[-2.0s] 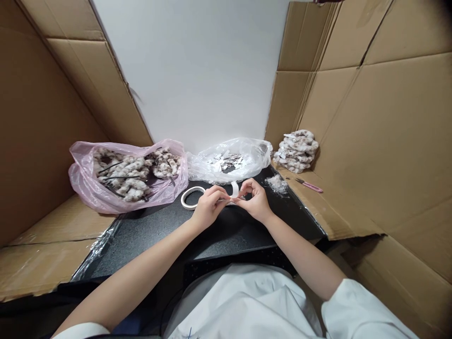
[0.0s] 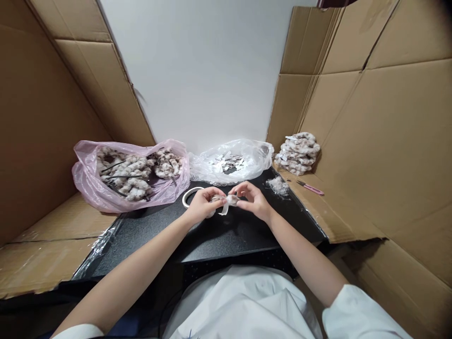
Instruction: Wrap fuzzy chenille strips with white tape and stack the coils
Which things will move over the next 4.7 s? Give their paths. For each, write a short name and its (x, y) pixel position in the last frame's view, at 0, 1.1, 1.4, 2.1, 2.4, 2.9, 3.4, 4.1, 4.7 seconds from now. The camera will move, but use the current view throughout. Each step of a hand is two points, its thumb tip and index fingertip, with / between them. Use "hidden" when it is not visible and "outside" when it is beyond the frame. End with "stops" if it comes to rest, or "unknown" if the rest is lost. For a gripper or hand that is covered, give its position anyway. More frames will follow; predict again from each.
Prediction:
fuzzy chenille coil: (222, 204) (243, 213) (241, 209) (235, 205) (234, 205) (232, 207) (236, 207) (238, 210) (230, 206)
white tape piece: (226, 205) (233, 203) (234, 196) (234, 190) (234, 191) (234, 194) (235, 194) (233, 202) (230, 201)
left hand: (228, 202)/(225, 199) (234, 215)/(236, 217) (231, 207)/(230, 210) (231, 202)/(228, 203) (232, 201)/(227, 203) (231, 199)/(224, 201) (229, 204)/(230, 202) (230, 207)/(229, 209) (228, 204)/(226, 210)

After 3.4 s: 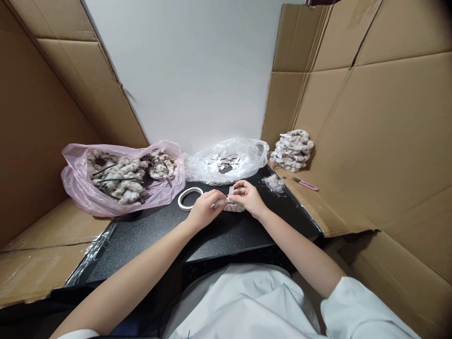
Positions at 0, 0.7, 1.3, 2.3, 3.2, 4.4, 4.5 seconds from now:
fuzzy chenille coil: (232, 206) (235, 209) (227, 205) (226, 211) (218, 206) (225, 214) (225, 215)
white tape piece: (230, 193) (229, 202) (226, 200) (221, 202) hidden hidden hidden
left hand: (225, 203)/(226, 201) (227, 207)/(225, 209) (224, 203)/(222, 209) (228, 207)/(223, 212) (212, 195)/(214, 202) (217, 190)/(219, 207) (218, 191)/(220, 208)
right hand: (227, 198)/(235, 188) (227, 201)/(234, 190) (228, 204)/(230, 199) (234, 205)/(231, 198) (228, 196)/(227, 196) (226, 199)/(235, 207) (226, 198)/(233, 207)

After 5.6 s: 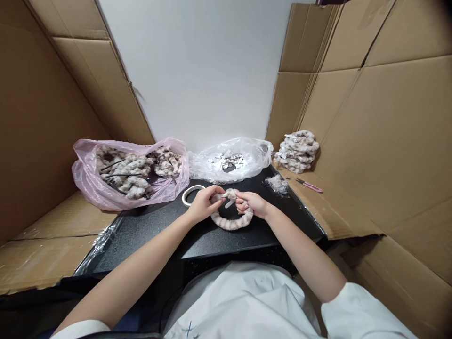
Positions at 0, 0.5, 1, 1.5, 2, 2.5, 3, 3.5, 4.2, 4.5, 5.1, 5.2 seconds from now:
fuzzy chenille coil: (232, 212) (231, 217) (230, 218) (229, 214) (229, 213) (229, 212) (228, 212) (226, 212) (226, 209) (222, 206) (231, 210) (231, 210)
left hand: (225, 199)/(224, 195) (229, 202)/(227, 201) (230, 201)/(228, 202) (226, 198)/(223, 201) (223, 199)/(225, 200) (223, 197)/(224, 197) (225, 197)/(224, 198) (227, 197)/(224, 197) (225, 195)/(223, 193) (221, 187)/(219, 190) (224, 195)/(219, 200) (225, 196)/(219, 202)
right hand: (231, 191)/(242, 202) (230, 201)/(228, 199) (228, 199)/(229, 201) (228, 199)/(227, 198) (230, 197)/(227, 200) (230, 196)/(227, 196) (228, 198)/(224, 201) (229, 199)/(222, 200) (234, 194)/(234, 189) (231, 190)/(232, 201) (232, 190)/(236, 201) (233, 190)/(235, 201)

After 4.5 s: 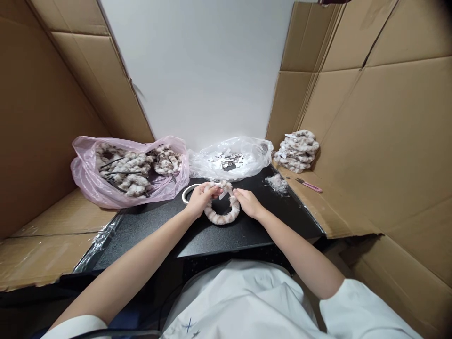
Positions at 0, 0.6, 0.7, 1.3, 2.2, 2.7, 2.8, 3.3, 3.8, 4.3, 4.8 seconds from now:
fuzzy chenille coil: (222, 204) (232, 208) (232, 209) (231, 215) (229, 217) (291, 106) (299, 111) (278, 160) (276, 165) (287, 140) (318, 156)
left hand: (221, 186)/(219, 189) (224, 194)/(219, 198) (225, 195)/(219, 201) (228, 200)/(227, 207) (225, 192)/(224, 194) (219, 190)/(219, 189) (219, 191)/(220, 190) (224, 198)/(223, 198) (226, 200)/(225, 201) stops
right hand: (231, 189)/(231, 200) (232, 189)/(236, 200) (233, 189)/(235, 200) (227, 192)/(233, 202) (230, 190)/(238, 202) (285, 117)/(283, 120) (294, 123)/(294, 122) (282, 158)/(279, 149) (279, 170)/(281, 165) (287, 130)/(284, 127) (302, 137)/(310, 140)

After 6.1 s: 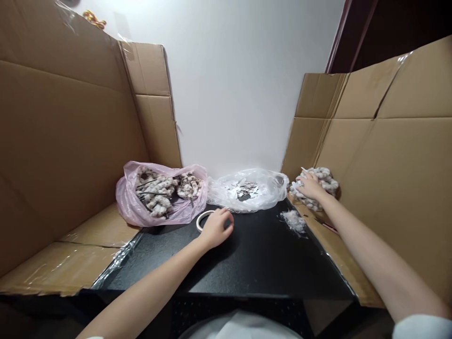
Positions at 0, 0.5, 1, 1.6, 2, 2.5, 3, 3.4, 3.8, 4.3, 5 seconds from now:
fuzzy chenille strip with black end: hidden hidden hidden (163, 133) (221, 144) (220, 216) (229, 223) (230, 225) (238, 222) stops
left hand: (229, 224)/(232, 223) (159, 194)/(158, 189) unknown
right hand: (297, 188)/(296, 181) (245, 224)/(239, 217) (252, 220)/(247, 217) (248, 201)/(245, 196) (225, 206)/(219, 205) (238, 214)/(241, 221) (240, 219)/(240, 218) (242, 213)/(242, 210) (244, 211)/(243, 212) (246, 210)/(242, 212) (238, 220)/(238, 217)

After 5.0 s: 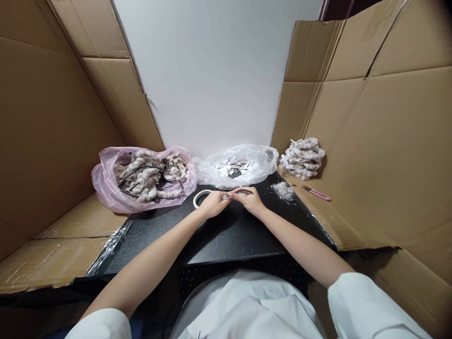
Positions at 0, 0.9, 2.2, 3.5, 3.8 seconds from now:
right hand: (229, 196)/(229, 194) (227, 200)/(226, 200) (235, 190)/(234, 189) (235, 194)/(235, 199) (234, 194)/(236, 201)

